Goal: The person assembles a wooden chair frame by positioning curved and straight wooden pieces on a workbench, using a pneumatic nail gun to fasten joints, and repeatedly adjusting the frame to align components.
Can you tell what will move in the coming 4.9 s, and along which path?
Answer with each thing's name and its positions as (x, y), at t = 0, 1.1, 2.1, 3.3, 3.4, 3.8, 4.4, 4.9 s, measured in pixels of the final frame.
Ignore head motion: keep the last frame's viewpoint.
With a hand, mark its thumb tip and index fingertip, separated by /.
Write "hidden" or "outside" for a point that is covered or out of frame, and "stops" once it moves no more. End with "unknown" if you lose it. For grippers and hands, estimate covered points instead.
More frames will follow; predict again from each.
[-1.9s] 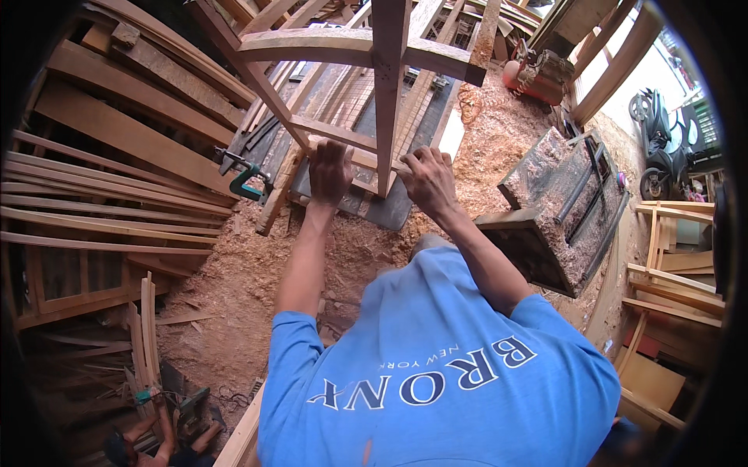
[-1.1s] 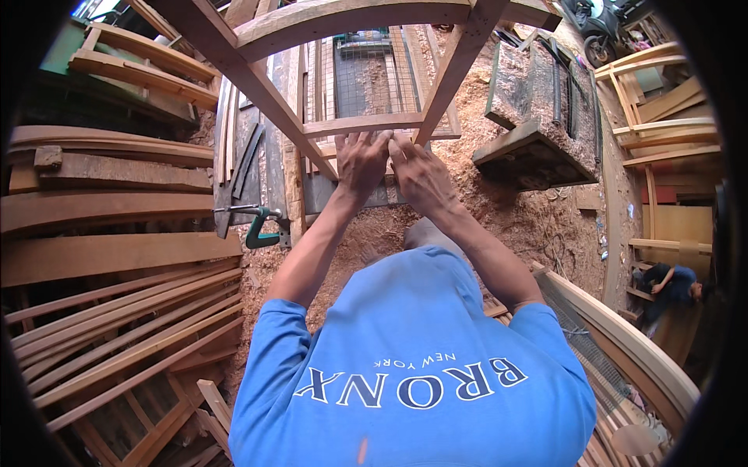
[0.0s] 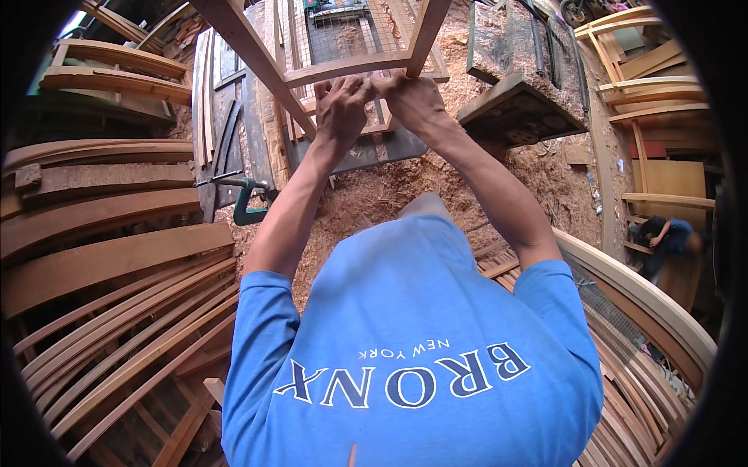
left hand: (359, 96)/(375, 86) (357, 100)/(371, 82) (355, 101)/(364, 87) (409, 120)/(402, 108) (434, 125)/(426, 120) (401, 71)/(400, 77) (400, 79)/(402, 81) (404, 77)/(404, 80)
right hand: (389, 83)/(380, 79) (400, 94)/(398, 90) (422, 81)/(421, 65) (429, 79)/(424, 73) (427, 80)/(425, 72) (427, 77)/(424, 77) (440, 75)/(435, 68) (400, 30)/(412, 6)

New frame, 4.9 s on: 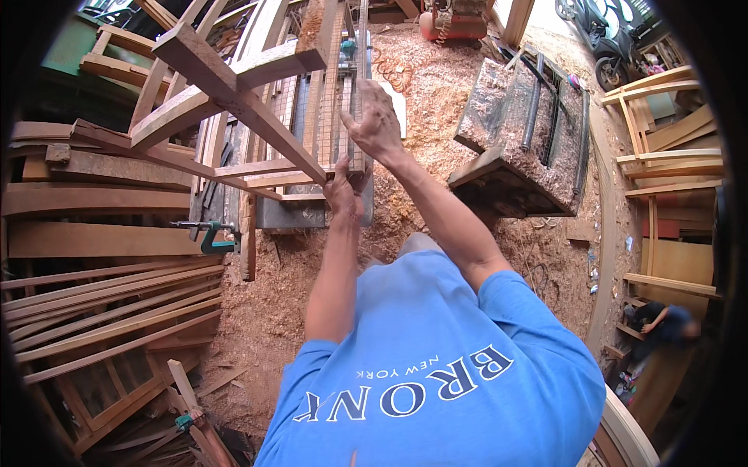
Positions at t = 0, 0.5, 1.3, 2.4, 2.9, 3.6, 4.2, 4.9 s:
left hand: (343, 157)/(348, 158) (341, 167)/(340, 165) (342, 175)/(343, 172) (337, 175)/(341, 174) (321, 231)/(330, 232) (390, 130)/(386, 136) (437, 250)/(438, 252) (268, 221)/(265, 220)
right hand: (338, 112)/(362, 82) (292, 111)/(293, 83) (313, 129)/(305, 109) (401, 150)/(392, 132) (408, 70)/(407, 70) (375, 18)/(372, 22) (373, 28)/(369, 32) (459, 149)/(458, 146)

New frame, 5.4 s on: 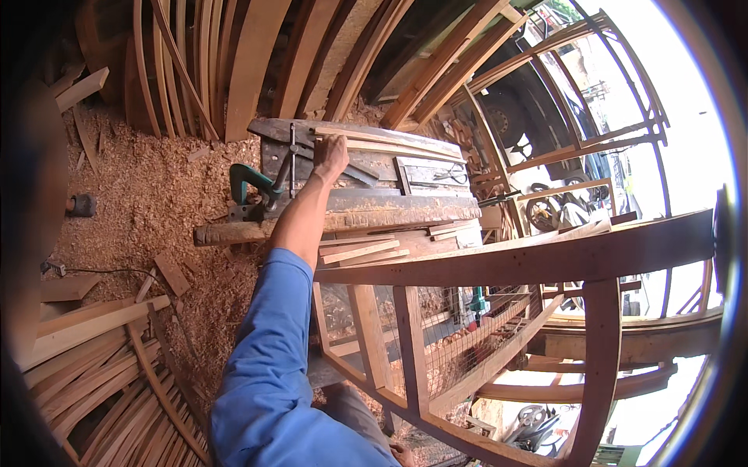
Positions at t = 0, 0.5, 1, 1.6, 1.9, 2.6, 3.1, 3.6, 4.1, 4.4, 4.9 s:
long thin wooden strip: (392, 145) (390, 142) (455, 99) hidden hidden (440, 394) (432, 361) (434, 380) (434, 378) (442, 373) (433, 365)
left hand: (342, 147)/(342, 145) (352, 142)/(347, 138) (385, 123)/(387, 124) unknown

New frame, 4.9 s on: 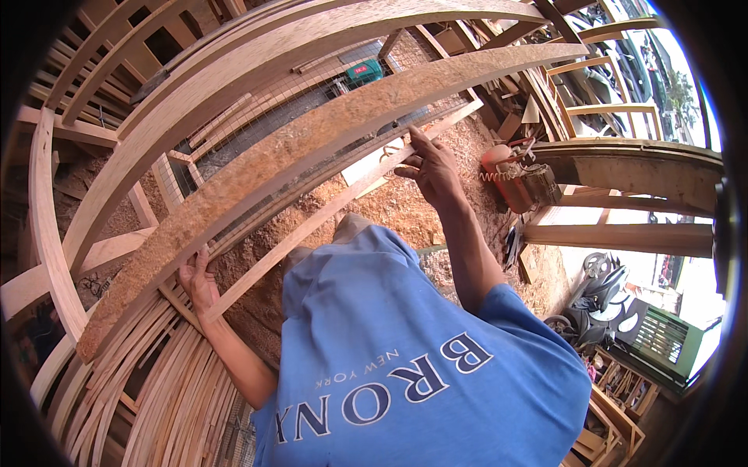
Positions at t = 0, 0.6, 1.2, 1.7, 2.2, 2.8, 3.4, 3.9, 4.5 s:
long thin wooden strip: (345, 197) (336, 170) (331, 169) (343, 160) (341, 161) (330, 177) (349, 226) (197, 325) (60, 285)
left hand: (202, 250)/(186, 235) (207, 252)/(194, 234) (208, 252)/(206, 236) (202, 254)/(199, 238) (201, 252)/(191, 236) (202, 253)/(192, 239) (205, 256)/(192, 243) (194, 331)/(185, 322) (36, 327)/(27, 325)
right hand: (420, 131)/(409, 140) (399, 113)/(392, 126) (385, 114)/(403, 145) (291, 207)/(272, 190) (287, 201)/(276, 195) (296, 209)/(275, 201) (352, 238)/(322, 230) (219, 327)/(195, 318) (118, 219)/(119, 215)

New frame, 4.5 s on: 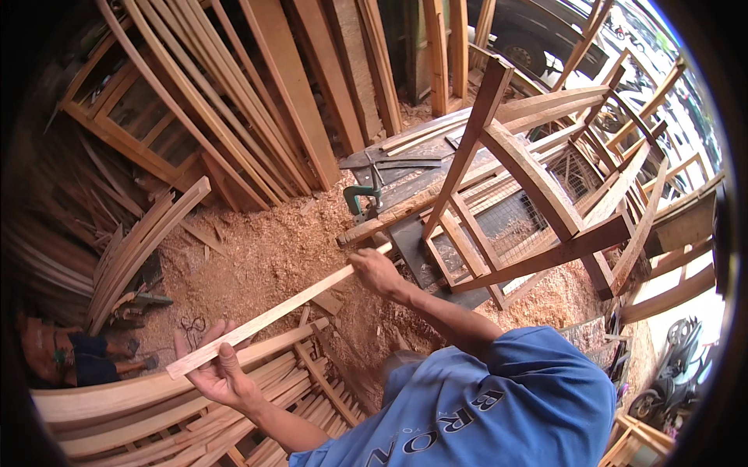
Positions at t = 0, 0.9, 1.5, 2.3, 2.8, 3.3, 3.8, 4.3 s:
long thin wooden strip: (280, 309) (410, 159) (469, 174) (433, 141) (433, 141) (433, 141) hidden hidden
short wooden strip: hidden hidden (519, 165) (519, 165) (519, 165) (523, 151) (434, 32) (409, 333)
left hand: (222, 345)/(185, 333) (386, 190)/(380, 192) (417, 217)/(419, 214) (497, 182)/(498, 182) (509, 185)/(508, 184) (518, 151)/(512, 150) (407, 24)/(394, 21) (351, 276)/(351, 269)
right hand: (355, 269)/(356, 266) (478, 370)/(480, 370) (439, 377)/(444, 380) (424, 399)/(425, 400) (403, 405)/(403, 409) (408, 404)/(409, 407) (448, 373)/(452, 369) (431, 381)/(450, 352)

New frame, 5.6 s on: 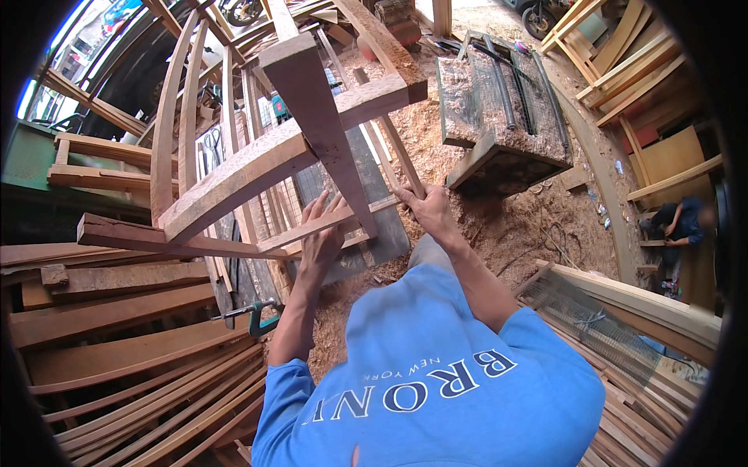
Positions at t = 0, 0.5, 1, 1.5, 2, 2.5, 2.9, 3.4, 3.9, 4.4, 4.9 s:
short wooden strip: (395, 140) (406, 139) (385, 134) (374, 145) (428, 162) (409, 142) hidden hidden hidden hidden (383, 156)
left hand: (345, 217)/(345, 198) (339, 214)/(342, 207) (332, 206)/(329, 188) (348, 223)/(349, 206) (359, 225)/(356, 211) (367, 229)/(362, 213) (363, 229)/(360, 214) (360, 229)/(358, 216) (357, 230)/(349, 217) (350, 229)/(341, 219) (344, 228)/(339, 219)
right hand: (397, 190)/(399, 195) (402, 198)/(395, 195) (382, 198)/(374, 203) (389, 190)/(393, 194) (417, 169)/(414, 146) (450, 166)/(446, 156) (379, 195)/(363, 183) (380, 201)/(370, 195) (389, 201)/(377, 205) (397, 204)/(378, 182) (404, 201)/(400, 186)

